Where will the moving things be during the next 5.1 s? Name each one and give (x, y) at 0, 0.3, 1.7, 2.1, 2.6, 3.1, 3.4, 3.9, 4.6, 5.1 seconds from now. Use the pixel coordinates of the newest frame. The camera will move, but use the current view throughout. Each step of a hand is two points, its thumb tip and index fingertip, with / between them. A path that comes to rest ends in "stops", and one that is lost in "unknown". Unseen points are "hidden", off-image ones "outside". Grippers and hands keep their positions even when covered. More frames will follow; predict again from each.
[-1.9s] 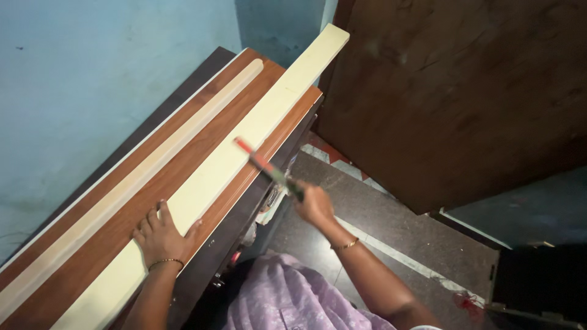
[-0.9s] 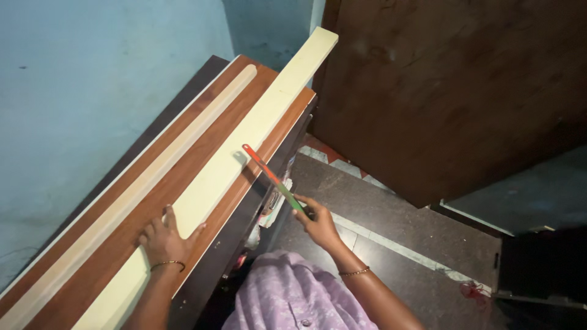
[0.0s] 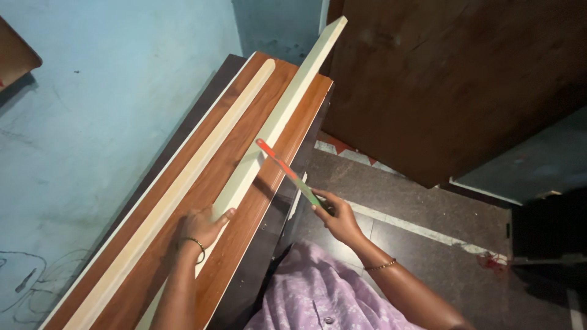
long cream-colored wooden plank: (236, 191) (231, 192) (243, 210) (239, 218) (235, 218) (232, 219) (226, 214) (234, 188) (232, 191) (227, 193)
orange and green hacksaw blade: (295, 179) (273, 189) (274, 186) (229, 191) (216, 188) (210, 185) (207, 178) (318, 90) (329, 55) (335, 52)
left hand: (236, 212)/(212, 215) (228, 209)/(211, 224) (247, 245)/(220, 219) (241, 247)/(219, 225) (234, 248)/(217, 228) (231, 245)/(216, 231) (219, 242)/(203, 230) (207, 250)/(187, 250) (197, 259)/(171, 254) (191, 259)/(165, 256)
right hand: (313, 208)/(313, 190) (290, 214)/(290, 195) (286, 220)/(293, 203) (259, 215)/(260, 195) (253, 209)/(252, 188) (246, 205)/(246, 184) (243, 198)/(241, 177) (330, 110)/(332, 98) (347, 75)/(345, 63) (350, 68)/(350, 57)

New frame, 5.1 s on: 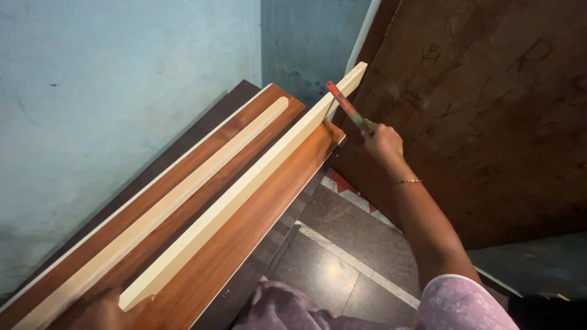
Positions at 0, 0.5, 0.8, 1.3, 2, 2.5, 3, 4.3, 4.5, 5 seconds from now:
long cream-colored wooden plank: (206, 229) (200, 227) (196, 232) (174, 242) (143, 272) (101, 327) outside outside stops
orange and green hacksaw blade: (352, 112) (315, 156) (319, 149) (292, 173) (234, 228) (239, 233) (167, 307) (171, 291) (175, 287) (141, 323)
left hand: (146, 299)/(120, 288) (152, 291)/(122, 291) (154, 293)/(121, 288) (144, 290)/(112, 286) (150, 287)/(125, 284) outside outside outside outside outside
right hand: (364, 132)/(367, 120) (335, 178)/(332, 165) (335, 177)/(335, 162) (306, 198)/(307, 181) (257, 259)/(256, 239) (257, 265)/(257, 243) outside/(203, 324) (196, 328)/(198, 300) (200, 319)/(200, 294) outside/(179, 328)

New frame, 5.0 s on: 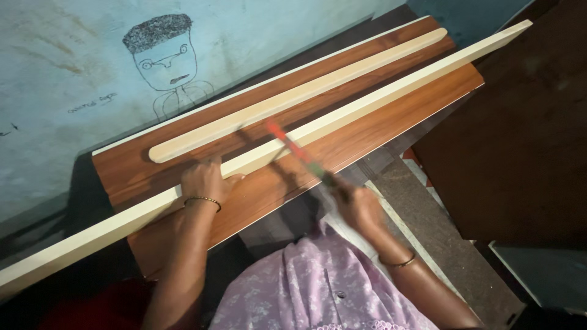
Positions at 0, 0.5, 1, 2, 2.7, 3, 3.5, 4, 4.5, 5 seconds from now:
long cream-colored wooden plank: (255, 158) (248, 161) (256, 162) (270, 149) (271, 149) (270, 153) (273, 159) (271, 160) (276, 155) (307, 137)
orange and green hacksaw blade: (307, 161) (292, 174) (338, 159) (395, 159) (400, 158) (401, 160) (400, 159) (401, 160) (405, 162) (392, 159)
left hand: (243, 178)/(218, 164) (223, 188)/(192, 182) (232, 191)/(200, 175) (259, 155)/(229, 154) (261, 161)/(229, 166) (262, 162)/(232, 163) (257, 171)/(228, 170) (263, 192)/(232, 164) (256, 194)/(236, 158) (296, 179)/(276, 140)
right hand: (338, 189)/(332, 178) (316, 202)/(313, 188) (354, 192)/(354, 174) (398, 195)/(402, 180) (402, 194)/(406, 180) (402, 194)/(406, 180) (401, 193)/(405, 179) (401, 192)/(405, 179) (404, 192)/(408, 179) (394, 191)/(403, 175)

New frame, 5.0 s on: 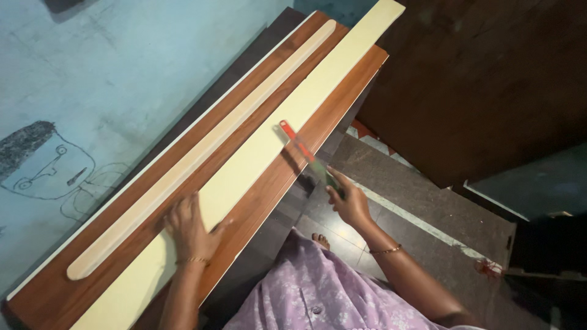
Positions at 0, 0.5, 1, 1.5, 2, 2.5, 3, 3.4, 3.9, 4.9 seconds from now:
orange and green hacksaw blade: (314, 161) (320, 128) (331, 109) (333, 93) (387, 50) (367, 42) (342, 51) (340, 46) (336, 52) (330, 62)
left hand: (231, 221)/(194, 194) (257, 174)/(230, 152) (262, 164)/(230, 150) (261, 165)/(230, 147) (262, 165)/(230, 148) (262, 168)/(229, 150) (263, 167)/(231, 149) (263, 163)/(234, 145) (262, 161)/(234, 145) (264, 165)/(234, 150)
right hand: (328, 191)/(331, 170) (341, 144)/(335, 130) (349, 132)/(347, 116) (356, 110)/(354, 96) (386, 50)/(381, 55) (370, 42)/(364, 39) (348, 51)/(341, 47) (344, 47)/(340, 44) (342, 52)/(336, 49) (338, 63)/(330, 58)

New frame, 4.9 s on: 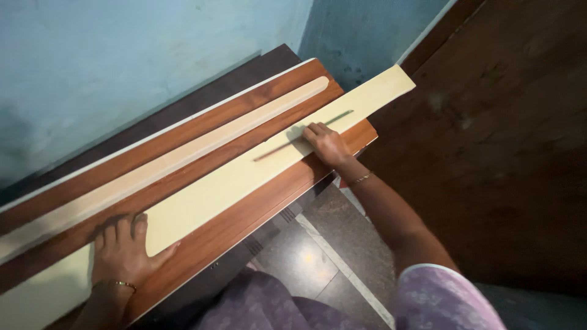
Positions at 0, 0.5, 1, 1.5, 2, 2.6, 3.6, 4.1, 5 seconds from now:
orange and green hacksaw blade: (305, 136) (278, 172) (218, 222) (191, 276) (110, 301) (91, 299) (53, 292) (53, 290) (59, 290)
left hand: (176, 242)/(142, 216) (176, 249)/(141, 216) (167, 253)/(129, 212) (146, 296)/(135, 276) outside/(54, 317) outside/(37, 323) outside outside outside
right hand: (313, 139)/(305, 132) (288, 174)/(279, 169) (237, 224)/(225, 216) (183, 274)/(175, 266) (112, 304)/(99, 302) (115, 295)/(101, 292) (79, 288)/(61, 286) (82, 287)/(66, 279) (94, 280)/(78, 274)

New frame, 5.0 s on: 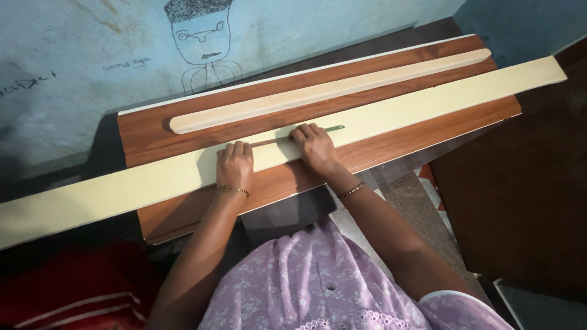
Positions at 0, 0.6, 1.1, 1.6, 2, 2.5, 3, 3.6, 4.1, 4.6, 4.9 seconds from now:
orange and green hacksaw blade: (283, 139) (302, 152) (306, 137) (309, 126) (319, 133) (334, 139) (356, 134) (382, 125) (399, 120) (408, 111) (415, 95)
left hand: (245, 152)/(245, 148) (267, 167)/(267, 164) (270, 153)/(270, 151) (273, 138)/(273, 134) (286, 151)/(285, 146) (297, 153)/(297, 150) (321, 149)/(320, 145) (346, 144)/(346, 138) (363, 135)/(362, 131) (372, 127)/(372, 124) (379, 113)/(379, 110)
right hand: (301, 142)/(294, 133) (324, 155)/(314, 146) (325, 136)/(317, 132) (325, 127)/(321, 120) (336, 136)/(330, 128) (350, 144)/(347, 138) (370, 139)/(367, 132) (398, 129)/(394, 123) (412, 124)/(412, 117) (422, 116)/(422, 107) (427, 100)/(426, 93)

